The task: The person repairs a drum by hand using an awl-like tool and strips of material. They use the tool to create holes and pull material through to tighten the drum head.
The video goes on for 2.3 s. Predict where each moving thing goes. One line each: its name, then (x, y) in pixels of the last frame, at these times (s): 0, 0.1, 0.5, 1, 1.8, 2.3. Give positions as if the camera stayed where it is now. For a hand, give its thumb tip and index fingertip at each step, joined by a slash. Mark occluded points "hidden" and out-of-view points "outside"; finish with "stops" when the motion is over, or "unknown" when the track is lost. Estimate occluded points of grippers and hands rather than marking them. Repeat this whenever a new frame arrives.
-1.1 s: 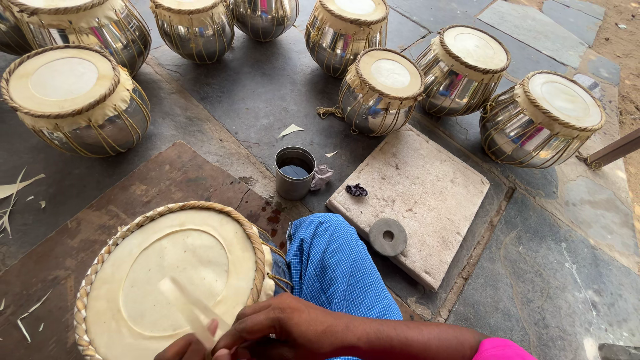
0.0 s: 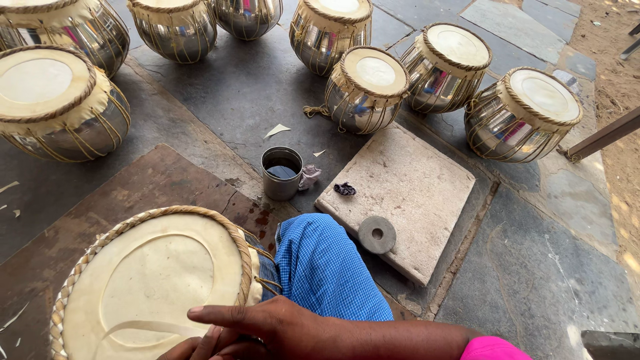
metal drum with cream head and braided rim: (164, 296) (164, 296) (168, 299) (175, 297) (168, 298) (187, 279)
awl with dark wooden handle: hidden hidden outside (266, 355) (267, 345) (245, 307)
long cream hide strip: (168, 313) (167, 312) (156, 344) (179, 329) (176, 335) (138, 255)
right hand: (230, 354)/(202, 314) (229, 355)/(201, 308) (252, 333)/(234, 283) (265, 318)/(250, 292) outside/(262, 324) (247, 327)/(228, 282)

